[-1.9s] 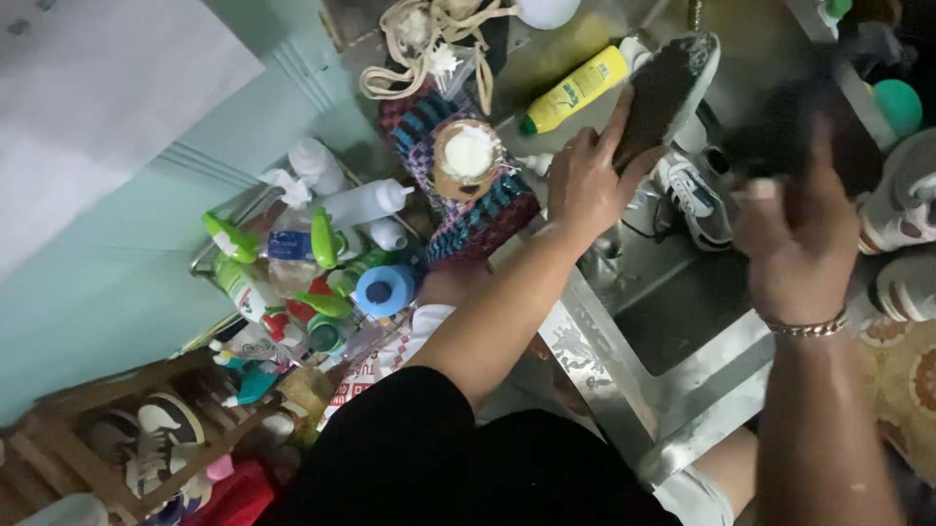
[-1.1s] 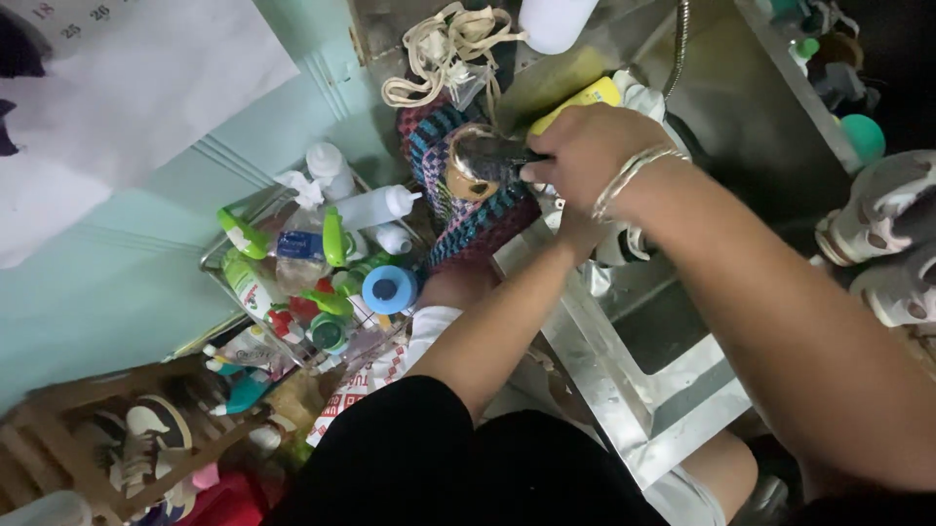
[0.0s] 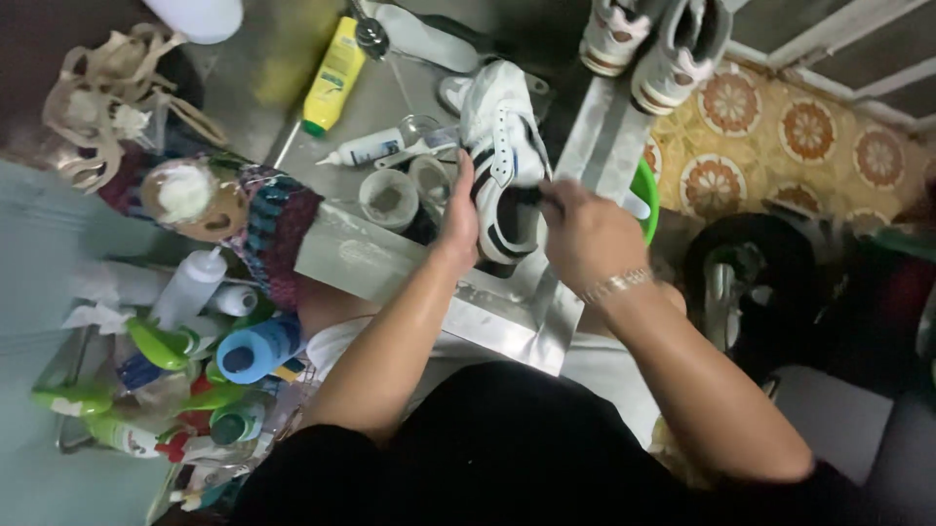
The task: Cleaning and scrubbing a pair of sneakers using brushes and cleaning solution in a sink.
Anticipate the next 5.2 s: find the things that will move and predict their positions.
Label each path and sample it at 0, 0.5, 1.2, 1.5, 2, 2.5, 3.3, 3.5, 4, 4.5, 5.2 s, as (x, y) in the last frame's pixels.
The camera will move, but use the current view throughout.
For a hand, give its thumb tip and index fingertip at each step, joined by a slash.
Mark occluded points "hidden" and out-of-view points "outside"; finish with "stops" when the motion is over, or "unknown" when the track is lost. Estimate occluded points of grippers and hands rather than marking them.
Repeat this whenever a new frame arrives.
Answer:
white sneaker with black stripes: (505, 158) (507, 147) (495, 147) (497, 152) (498, 150) (474, 131) (474, 118) (495, 131) (509, 145) (497, 143) (508, 148)
black scrubbing brush: (529, 202) (538, 190) (520, 178) (522, 168) (531, 159) (498, 196) (496, 184) (517, 159) (533, 158) (523, 156) (532, 166)
left hand: (461, 152)/(508, 151) (473, 165)/(497, 152) (452, 146)/(479, 137) (452, 147)/(486, 143) (443, 143)/(477, 134) (434, 135)/(469, 126) (460, 143)/(462, 119) (457, 129)/(493, 127) (460, 140)/(493, 134) (442, 137)/(480, 132) (468, 142)/(500, 141)
right hand: (546, 208)/(545, 189) (538, 188)/(541, 187) (528, 200)/(528, 191) (527, 197)/(528, 195) (530, 182)/(530, 173) (524, 203)/(524, 195) (529, 196)/(530, 187) (532, 193)/(534, 183) (533, 195)/(536, 188) (528, 184)/(529, 180) (536, 200)/(536, 194)

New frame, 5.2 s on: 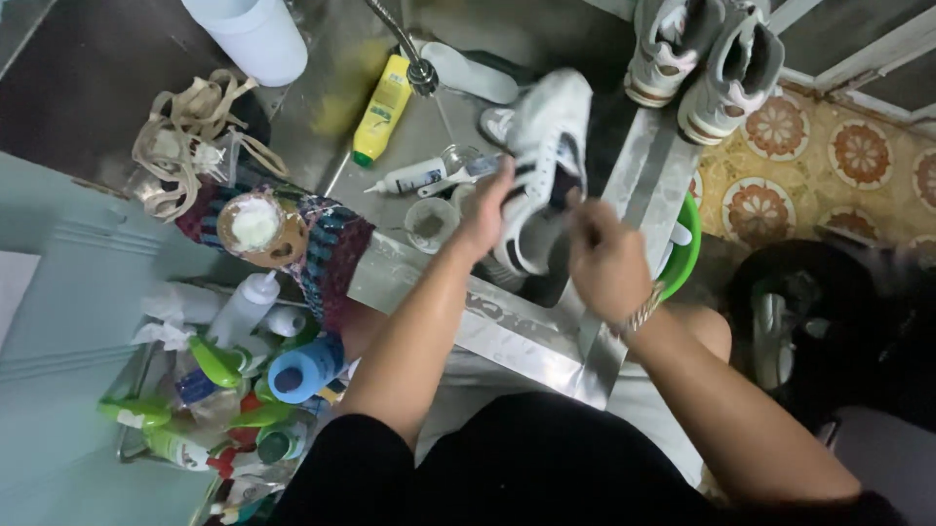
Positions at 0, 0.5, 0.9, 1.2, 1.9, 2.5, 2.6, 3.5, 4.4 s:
white sneaker with black stripes: (541, 168) (536, 170) (513, 144) (510, 150) (539, 184) (513, 149) (500, 137) (401, 125) (548, 247)
black scrubbing brush: (566, 187) (564, 183) (524, 208) (525, 214) (565, 188) (538, 148) (519, 156) (437, 244) (588, 276)
left hand: (502, 162)/(533, 161) (492, 158)/(524, 161) (483, 152)/(516, 153) (483, 154)/(516, 150) (496, 160)/(530, 162) (467, 140)/(503, 135) (460, 134)/(500, 132) (348, 138)/(378, 114) (516, 213)/(552, 233)
right hand: (570, 220)/(570, 214) (567, 220)/(567, 204) (557, 217)/(556, 202) (559, 228)/(558, 216) (569, 219)/(563, 206) (544, 178)/(543, 168) (535, 187)/(537, 177) (453, 245)/(458, 237) (664, 289)/(635, 263)

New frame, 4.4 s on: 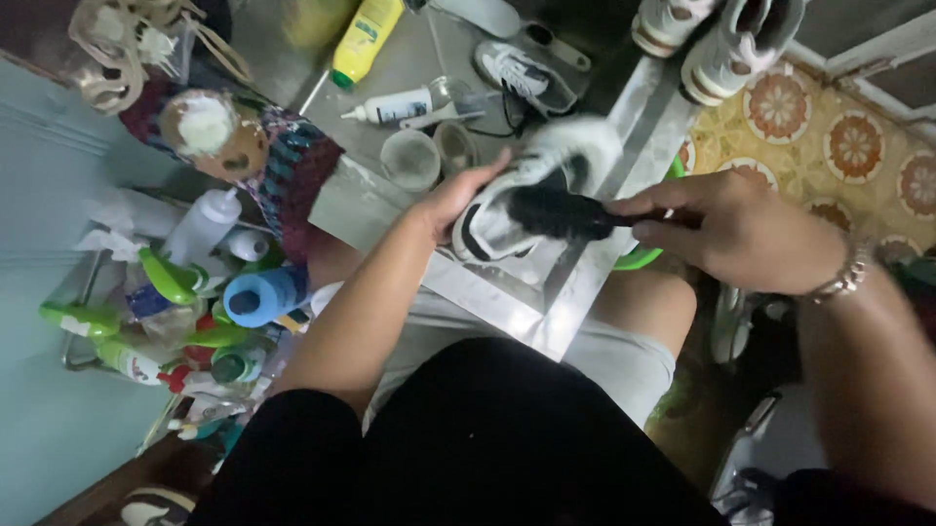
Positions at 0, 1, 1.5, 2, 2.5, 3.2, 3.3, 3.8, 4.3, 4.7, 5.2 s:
white sneaker with black stripes: (529, 187) (545, 283) (527, 279) (534, 292) (541, 283) (524, 285) (528, 302) (517, 285) (515, 281) (504, 289) (513, 292)
black scrubbing brush: (563, 213) (562, 289) (524, 281) (536, 296) (550, 287) (548, 291) (523, 299) (512, 283) (530, 287) (500, 287) (519, 294)
left hand: (499, 145)/(535, 174) (498, 316)/(526, 246) (504, 316)/(528, 249) (500, 316)/(525, 251) (500, 317)/(529, 255) (498, 323)/(517, 252) (492, 331)/(509, 259) (480, 307)/(503, 252) (472, 307)/(493, 254) (472, 308)/(492, 254) (479, 311)/(498, 255)
right hand: (640, 234)/(614, 204) (614, 311)/(584, 283) (599, 308)/(558, 277) (606, 318)/(561, 285) (591, 314)/(555, 281) (613, 327)/(575, 297) (597, 335)/(557, 305) (577, 318)/(536, 281) (585, 322)/(548, 295) (569, 320)/(533, 288) (582, 326)/(533, 291)

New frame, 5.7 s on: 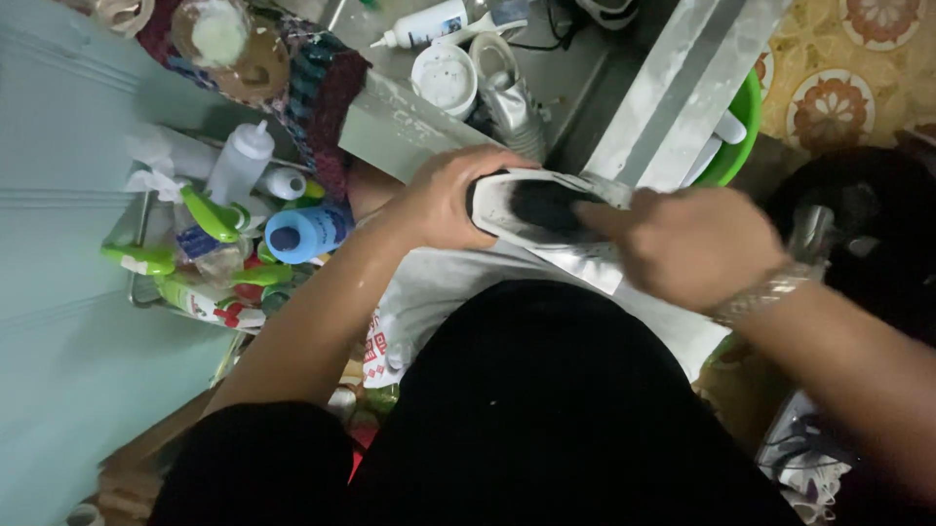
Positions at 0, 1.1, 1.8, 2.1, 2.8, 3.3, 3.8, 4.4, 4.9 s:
black scrubbing brush: (556, 209) (521, 207) (521, 215) (562, 219) (547, 210) (529, 219) (564, 214) (537, 217) (537, 208)
right hand: (632, 240)/(579, 208) (595, 225)/(561, 208) (604, 235)/(563, 213) (620, 246)/(583, 216) (630, 252)/(582, 213) (610, 241)/(555, 208) (640, 250)/(596, 207) (605, 241)/(549, 210) (604, 229)/(568, 203)

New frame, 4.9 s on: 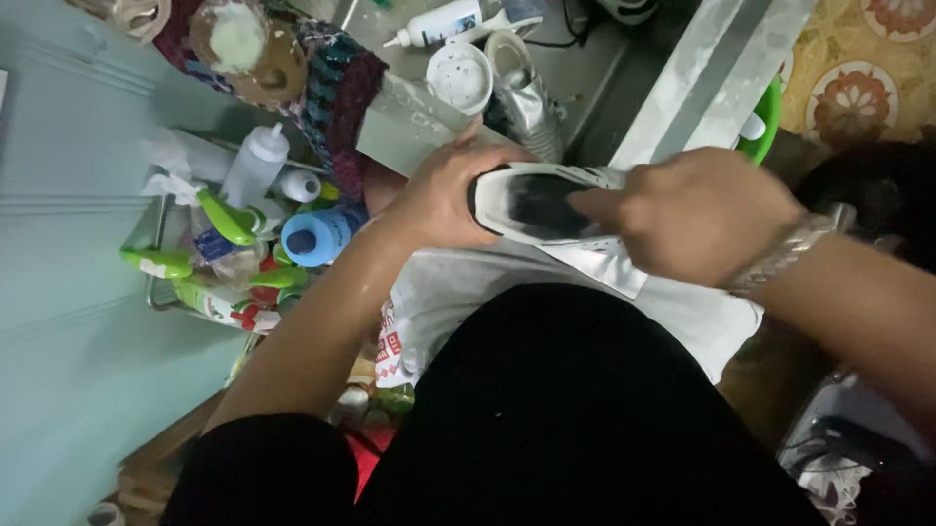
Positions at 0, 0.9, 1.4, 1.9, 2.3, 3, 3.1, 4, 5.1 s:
white sneaker with black stripes: (541, 205) (535, 211) (559, 207) (552, 207) (561, 207) (555, 190) (548, 196) (548, 201) (540, 203)
black scrubbing brush: (550, 205) (530, 211) (574, 211) (560, 203) (563, 205) (583, 186) (550, 192) (574, 207) (558, 208)
right hand: (619, 226)/(582, 200) (614, 231)/(557, 199) (648, 234)/(582, 202) (639, 237)/(594, 198) (635, 237)/(593, 200) (658, 217)/(612, 179) (638, 226)/(591, 182) (619, 236)/(569, 204) (605, 221)/(551, 191)

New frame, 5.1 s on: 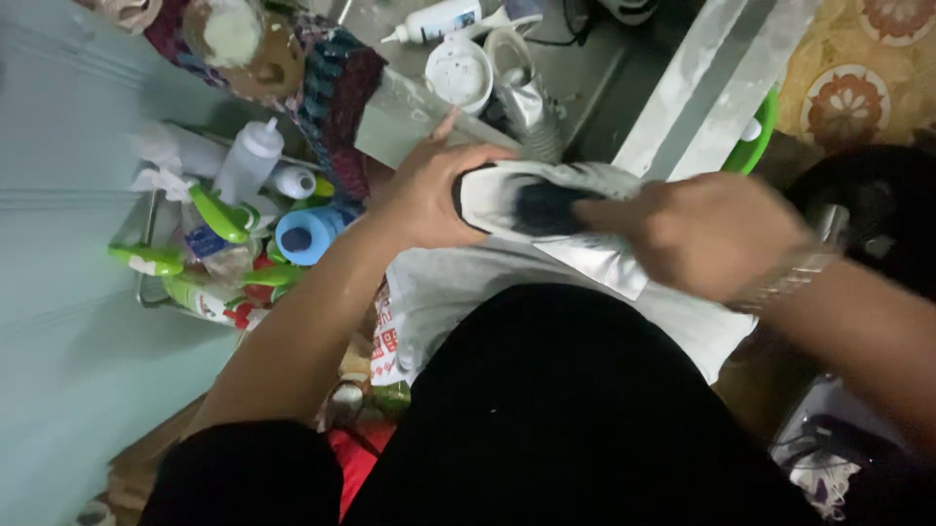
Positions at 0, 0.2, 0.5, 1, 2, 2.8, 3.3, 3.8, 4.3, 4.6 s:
white sneaker with black stripes: (538, 202) (528, 197) (538, 197) (510, 194) (555, 197) (561, 190) (530, 118) outside outside outside
black scrubbing brush: (556, 207) (521, 193) (560, 199) (507, 189) (583, 201) (673, 86) outside outside outside (507, 10)
left hand: (501, 236)/(518, 157) (499, 226)/(518, 156) (499, 227)/(515, 154) (500, 223)/(514, 154) (503, 240)/(501, 163) (508, 201)/(520, 194) (458, 90)/(534, 90) (362, 7)/outside (345, 0)/outside outside
right hand: (603, 222)/(550, 190) (619, 217)/(568, 188) (632, 230)/(588, 193) (597, 229)/(536, 188) (652, 239)/(618, 203) (594, 188)/(627, 168) (561, 59)/(608, 12) outside (469, 102)/(466, 77) (538, 21)/(534, 7)

